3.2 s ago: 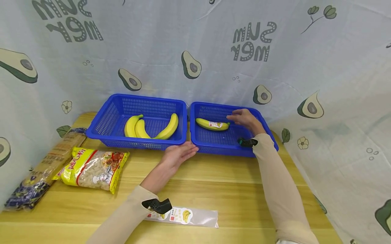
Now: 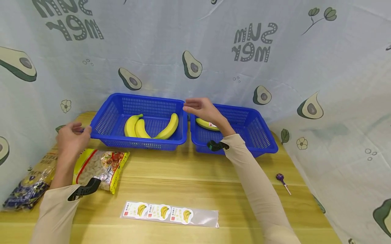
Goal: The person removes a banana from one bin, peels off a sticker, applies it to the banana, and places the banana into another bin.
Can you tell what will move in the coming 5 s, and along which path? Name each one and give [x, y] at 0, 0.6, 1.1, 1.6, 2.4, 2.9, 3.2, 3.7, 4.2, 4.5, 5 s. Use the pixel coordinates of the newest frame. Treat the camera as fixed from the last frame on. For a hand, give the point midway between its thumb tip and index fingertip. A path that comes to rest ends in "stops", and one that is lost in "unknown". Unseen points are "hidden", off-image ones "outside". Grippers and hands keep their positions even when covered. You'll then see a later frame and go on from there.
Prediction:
yellow banana: [171, 128] [171, 128] [171, 128] [167, 132] [155, 129] [153, 129] [154, 131] [157, 130] [155, 126] [155, 124] [157, 122]
left hand: [88, 125] [93, 131] stops
right hand: [192, 105] [182, 104] [176, 111] [169, 114] [168, 116] [164, 122] [165, 125] [166, 127] [163, 123] [162, 121] [166, 119]

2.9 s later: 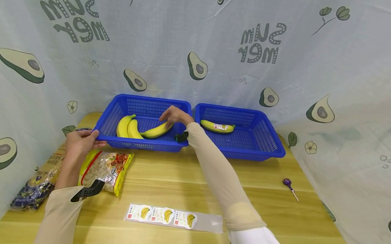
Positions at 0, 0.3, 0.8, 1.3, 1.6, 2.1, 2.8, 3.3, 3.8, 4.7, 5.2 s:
yellow banana: [158, 131] [158, 132] [161, 132] [159, 127] [159, 125] [162, 124] [164, 125] [168, 131] [174, 137] [182, 151] [188, 164]
right hand: [169, 124] [170, 127] [170, 128] [167, 125] [167, 122] [170, 121] [174, 122] [180, 128] [187, 136] [196, 152] [201, 164]

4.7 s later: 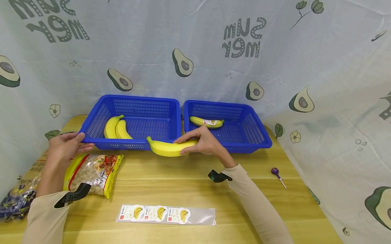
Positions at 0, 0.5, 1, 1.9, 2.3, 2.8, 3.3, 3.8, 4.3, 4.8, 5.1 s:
yellow banana: [171, 148] [177, 160] [183, 168] [183, 173] stops
left hand: [84, 133] [86, 134] [87, 134] [89, 133] [90, 135] [111, 154] [154, 184] [168, 207] [168, 212] [166, 215] [166, 216]
right hand: [185, 148] [191, 160] [196, 170] [197, 175] stops

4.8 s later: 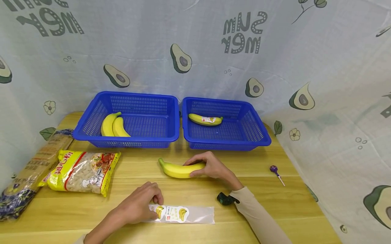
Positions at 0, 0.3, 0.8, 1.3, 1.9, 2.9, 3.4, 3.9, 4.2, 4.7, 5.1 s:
sticker backing strip: [165, 214] [165, 216] [168, 210] [172, 202] [175, 190] [176, 191] [176, 191] [176, 191] [175, 192] [175, 195] [175, 198]
white banana sticker: [177, 214] [176, 217] [180, 204] [183, 198] [185, 186] [186, 186] [186, 188] [188, 189] [187, 189] [187, 188] [187, 185]
left hand: [164, 214] [164, 215] [170, 213] [174, 203] [181, 188] [184, 187] [184, 187] [184, 188] [183, 188] [183, 194] [184, 197]
right hand: [194, 172] [194, 172] [194, 172] [195, 167] [188, 186] [188, 187] [189, 187] [190, 185] [190, 184] [191, 182] [191, 180]

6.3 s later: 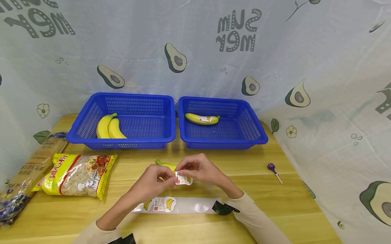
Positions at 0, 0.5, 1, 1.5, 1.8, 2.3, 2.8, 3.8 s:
white banana sticker: [184, 178] [180, 171] [181, 170] [180, 170] [180, 171] [180, 172] [179, 171] [182, 175]
left hand: [184, 183] [178, 176] [178, 174] [178, 175] [177, 175] [181, 172] [181, 171] [177, 174]
right hand: [184, 174] [190, 166] [192, 164] [191, 165] [190, 166] [189, 169] [190, 171] [196, 173]

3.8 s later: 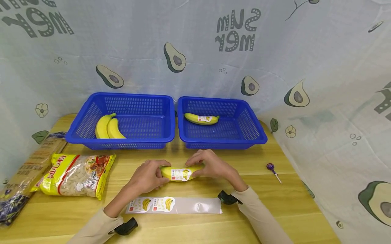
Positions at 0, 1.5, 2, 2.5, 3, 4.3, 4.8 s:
yellow banana: [180, 174] [200, 155] [207, 134] [205, 116] [205, 112] [203, 125] [203, 126]
white banana sticker: [181, 175] [202, 156] [209, 134] [208, 117] [207, 112] [203, 124] [203, 125]
left hand: [176, 174] [178, 161] [190, 151] [190, 143] stops
right hand: [195, 173] [229, 146] [235, 125] [232, 109] [232, 105] [227, 119] [227, 123]

